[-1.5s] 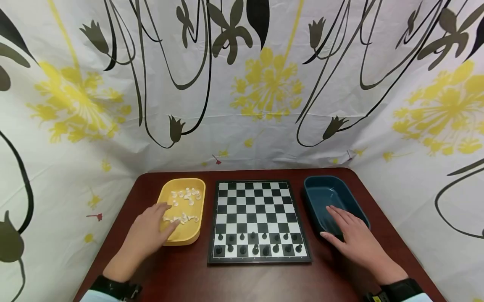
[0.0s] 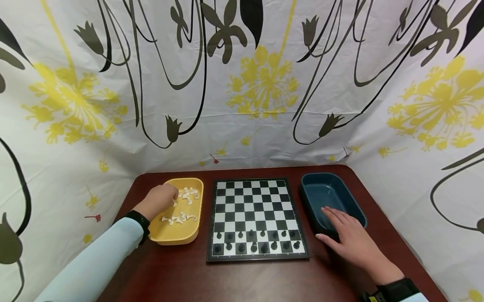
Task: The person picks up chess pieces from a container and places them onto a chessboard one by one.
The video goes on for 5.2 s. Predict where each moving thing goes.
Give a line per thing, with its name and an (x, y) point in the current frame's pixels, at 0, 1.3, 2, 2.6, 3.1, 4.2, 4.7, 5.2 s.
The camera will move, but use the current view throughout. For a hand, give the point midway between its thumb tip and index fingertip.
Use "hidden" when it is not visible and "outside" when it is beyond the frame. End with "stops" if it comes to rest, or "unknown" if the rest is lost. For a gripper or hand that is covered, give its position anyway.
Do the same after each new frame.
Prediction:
white chess rook: (175, 203) hidden (218, 177) (221, 180) stops
left hand: (175, 204) (186, 185) (220, 176) (223, 177) (224, 181) (208, 178) (178, 192) (173, 191)

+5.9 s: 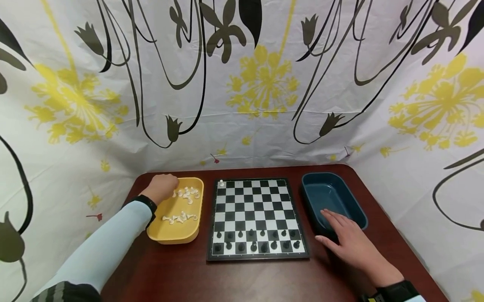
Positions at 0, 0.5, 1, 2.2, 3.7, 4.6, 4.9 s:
white chess knight: (175, 194) (175, 194) (174, 195) (207, 176) (232, 182) stops
left hand: (174, 193) (173, 192) (173, 193) (209, 174) (235, 180) (222, 175) (198, 180)

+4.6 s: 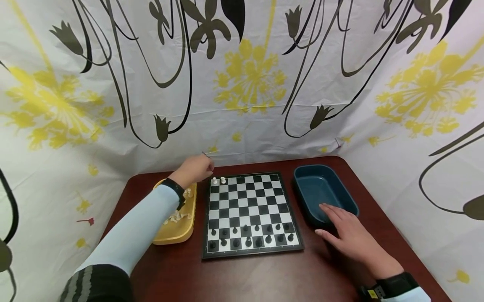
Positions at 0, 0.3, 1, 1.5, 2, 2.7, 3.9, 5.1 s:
white chess bishop: hidden (173, 194) hidden hidden hidden (191, 180) (230, 176) (233, 180)
left hand: (213, 173) (189, 179) (182, 197) (183, 199) (181, 195) (191, 179) (233, 173) (234, 179)

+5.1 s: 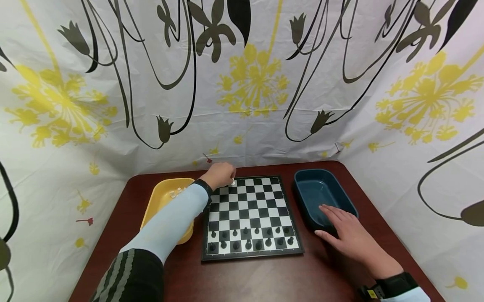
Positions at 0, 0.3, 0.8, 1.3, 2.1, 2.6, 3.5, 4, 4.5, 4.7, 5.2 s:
white chess king: hidden hidden hidden (189, 194) (189, 194) (189, 194) (189, 194) (186, 188) (188, 179) (201, 175) (231, 172)
left hand: (234, 181) (228, 174) (193, 178) (181, 183) (178, 188) (179, 188) (193, 194) (186, 186) (191, 177) (204, 173) (234, 170)

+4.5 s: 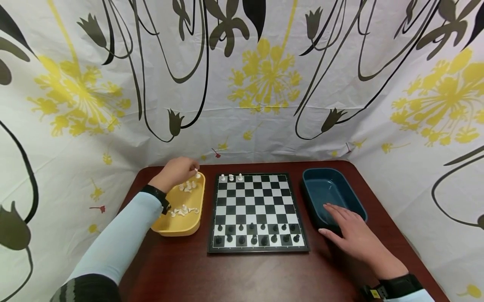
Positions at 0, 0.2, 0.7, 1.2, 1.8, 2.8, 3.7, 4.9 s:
white chess king: (197, 174) (210, 170) (239, 168) (247, 169) (249, 176) stops
left hand: (200, 171) (213, 167) (243, 166) (251, 167) (252, 174) (230, 171) (193, 183) (191, 183)

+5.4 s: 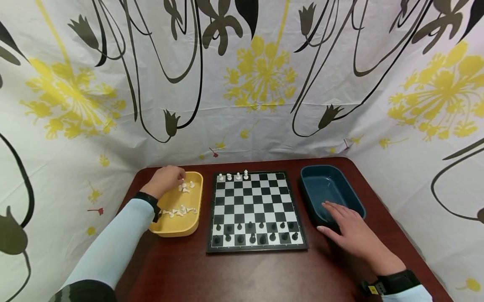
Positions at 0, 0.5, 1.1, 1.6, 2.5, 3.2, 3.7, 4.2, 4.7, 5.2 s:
white chess queen: (182, 180) (190, 178) (223, 171) (247, 171) (255, 175) stops
left hand: (186, 181) (193, 174) (227, 168) (252, 168) (259, 172) (259, 173) (240, 170) (195, 178) (183, 184) (186, 183)

